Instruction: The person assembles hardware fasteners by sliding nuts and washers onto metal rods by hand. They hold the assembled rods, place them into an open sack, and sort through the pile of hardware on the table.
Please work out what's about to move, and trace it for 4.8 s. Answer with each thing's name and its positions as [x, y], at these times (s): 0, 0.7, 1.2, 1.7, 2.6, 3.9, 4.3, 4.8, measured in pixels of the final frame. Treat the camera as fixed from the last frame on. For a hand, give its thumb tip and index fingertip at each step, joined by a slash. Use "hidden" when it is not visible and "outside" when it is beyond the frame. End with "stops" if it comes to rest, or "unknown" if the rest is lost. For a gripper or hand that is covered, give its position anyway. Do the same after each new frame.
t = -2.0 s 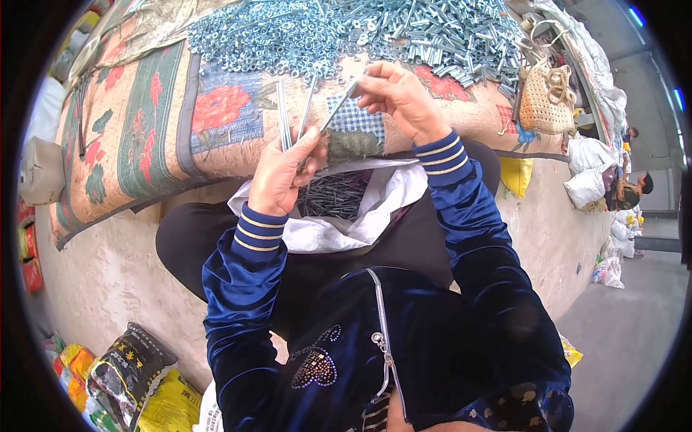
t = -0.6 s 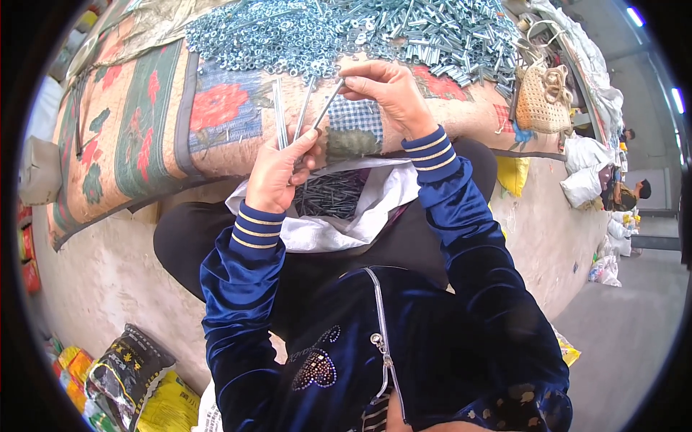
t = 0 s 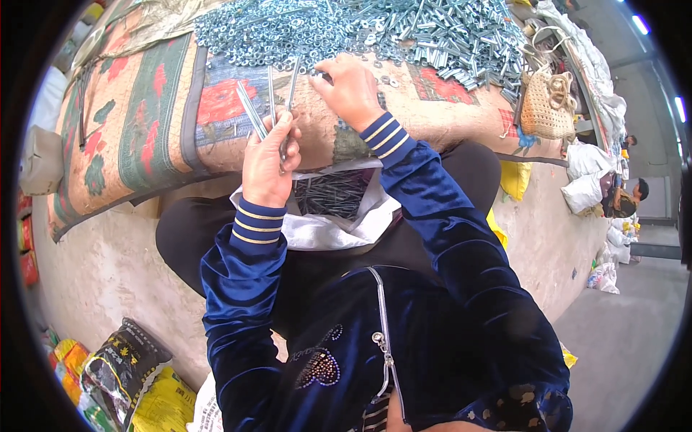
bunch of metal rods: [257, 119] [284, 117] [293, 120] [285, 117] [303, 116] [290, 124] [274, 120] [271, 119]
threaded metal anchor rod: [291, 95] [332, 112] [357, 98] [349, 95] [355, 92] hidden hidden hidden
threaded metal anchor rod: [271, 100] [307, 103] [315, 107] [307, 104] [325, 106] [326, 122] [308, 111] [305, 111]
left hand: [287, 118]/[291, 117] [312, 125]/[320, 126] [317, 129]/[325, 138] [316, 128]/[312, 128] [321, 134]/[315, 140] [313, 124]/[324, 129] [297, 121]/[307, 124] [297, 123]/[303, 121]
right hand: [315, 76]/[322, 66] [345, 94]/[344, 85] [356, 85]/[342, 85] [344, 85]/[340, 86] [334, 110]/[331, 102] [336, 130]/[332, 120] [397, 81]/[404, 78] [363, 55]/[366, 52]

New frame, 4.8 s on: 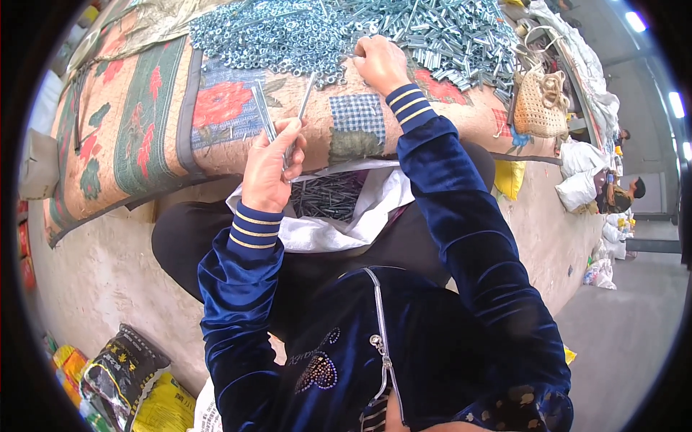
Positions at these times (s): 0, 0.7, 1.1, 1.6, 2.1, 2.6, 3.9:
bunch of metal rods: [268, 121] [278, 121] [277, 122] [284, 120] [312, 122] [286, 120] [305, 113]
threaded metal anchor rod: [302, 112] [310, 115] [313, 116] [325, 123] [359, 96] [348, 97] hidden
left hand: [294, 125]/[300, 123] [305, 128]/[311, 130] [304, 129]/[308, 129] [305, 125]/[317, 130] [326, 132]/[328, 141] [317, 131]/[317, 135] [311, 132]/[322, 132]
right hand: [359, 58]/[362, 54] [338, 81]/[334, 69] [347, 70]/[347, 63] [322, 117]/[319, 117] [356, 79]/[342, 88] [349, 82]/[346, 93] [399, 43]/[399, 39]

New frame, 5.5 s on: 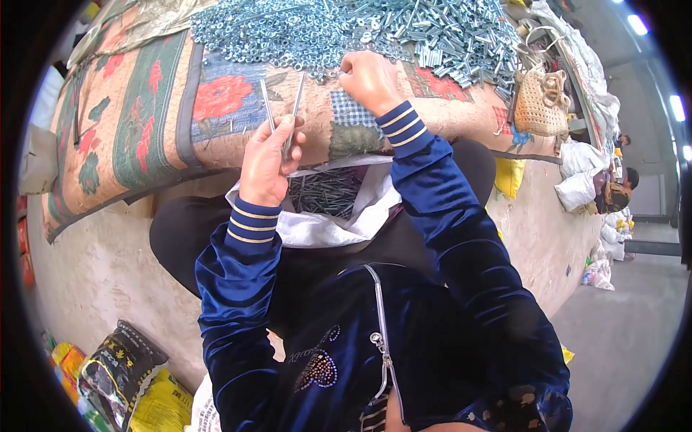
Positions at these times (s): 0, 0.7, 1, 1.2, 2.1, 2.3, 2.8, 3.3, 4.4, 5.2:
bunch of metal rods: [272, 119] [282, 114] [275, 113] [282, 114] [276, 113] [300, 120] [287, 115] [286, 115] [333, 115] [296, 107]
threaded metal anchor rod: [295, 112] [309, 112] [305, 109] [314, 113] [318, 120] [349, 92] [348, 92] [346, 91] hidden hidden
short metal sleeve: hidden hidden hidden hidden hidden hidden hidden hidden [376, 63] [289, 144]
left hand: [290, 119]/[298, 122] [304, 122]/[309, 125] [297, 120]/[298, 120] [302, 123]/[305, 123] [294, 116]/[309, 121] [319, 128]/[329, 140] [317, 125]/[319, 129] [314, 125]/[314, 127] [327, 132]/[341, 129] [291, 115]/[301, 120]
right hand: [344, 76]/[349, 70] [334, 79]/[328, 65] [333, 66]/[336, 58] [338, 78]/[334, 72] [313, 111]/[309, 117] [347, 77]/[336, 91] [347, 88]/[348, 92] [341, 94]/[347, 97] [383, 69]/[377, 63] [372, 79]/[376, 71]

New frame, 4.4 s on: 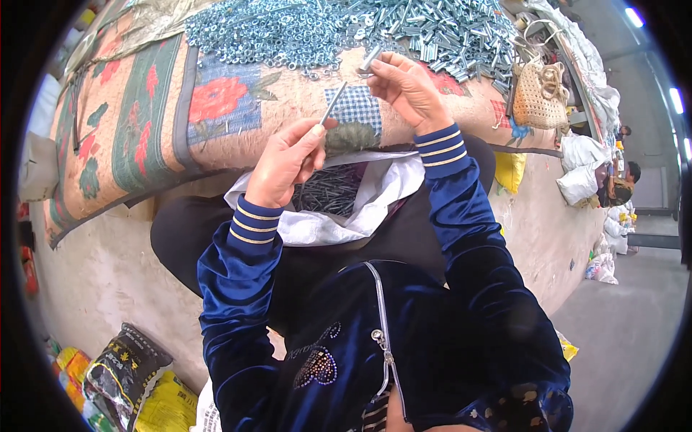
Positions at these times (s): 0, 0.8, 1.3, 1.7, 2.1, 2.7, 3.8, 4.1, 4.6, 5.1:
bunch of metal rods: [328, 112] [291, 106] [289, 108] [311, 114] [289, 109] [312, 120] [345, 100] [339, 94] [338, 99] [335, 106]
short metal sleeve: [370, 59] [284, 143] [283, 143] [294, 149] [283, 145] hidden [328, 122] [319, 120] [318, 123] [313, 131]
left hand: [321, 129]/[336, 126] [285, 114]/[296, 118] [285, 116]/[294, 118] [304, 124]/[310, 126] [287, 114]/[295, 115] [300, 123]/[307, 128] [318, 136]/[320, 140] [315, 135]/[313, 139] [314, 137]/[309, 139] [302, 139]/[295, 138]
right hand: [377, 64]/[371, 59] [367, 75]/[371, 68] [336, 66]/[341, 61] [336, 75]/[331, 68] [319, 68]/[316, 58] [331, 94]/[326, 86] [346, 79]/[334, 90] [346, 68]/[331, 87] [344, 84]/[330, 86] [320, 116]/[324, 112]

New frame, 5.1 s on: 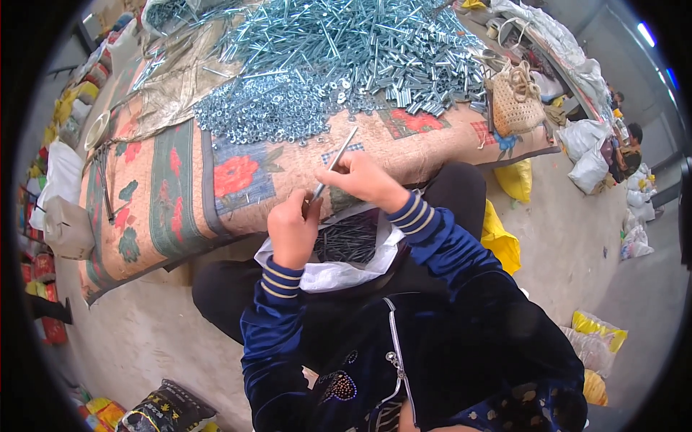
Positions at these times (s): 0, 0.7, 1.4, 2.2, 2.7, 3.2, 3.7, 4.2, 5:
small hand rake: [489, 109] [494, 100] [467, 13] outside [308, 5] outside [225, 10] [248, 12] [302, 30]
left hand: [311, 198]/[305, 198] [353, 237]/[346, 232] [342, 172]/[341, 170] [273, 147]/[267, 138] [250, 126]/[245, 123] [285, 116]/[242, 98] [294, 126]/[252, 105] [291, 140]/[250, 118] [307, 100]/[247, 81]
right hand: [322, 176]/[326, 172] [478, 126]/[494, 111] [463, 40]/[469, 36] [287, 1]/[290, 0] [330, 31]/[324, 17] [380, 23]/[373, 5] [239, 14]/[235, 13] [259, 13]/[258, 12] [348, 64]/[328, 42]

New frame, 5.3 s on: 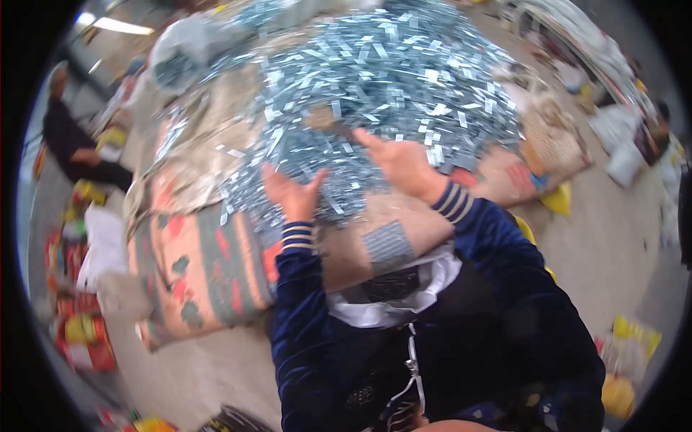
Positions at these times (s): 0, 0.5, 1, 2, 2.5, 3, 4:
small hand rake: [325, 121] [466, 69] hidden hidden [523, 164] stops
left hand: [327, 174]/[267, 165] [351, 170]/[298, 150] [320, 167]/[283, 141] [206, 207]/[178, 208] [190, 203]/[166, 209] [262, 37]/[232, 33] [223, 183]/[200, 170]
right hand: [378, 154]/[362, 132] [492, 114]/[489, 100] [515, 124]/[518, 118] [591, 211]/[554, 138] [625, 150]/[597, 101] [640, 204]/[633, 141] [630, 266]/[647, 224]

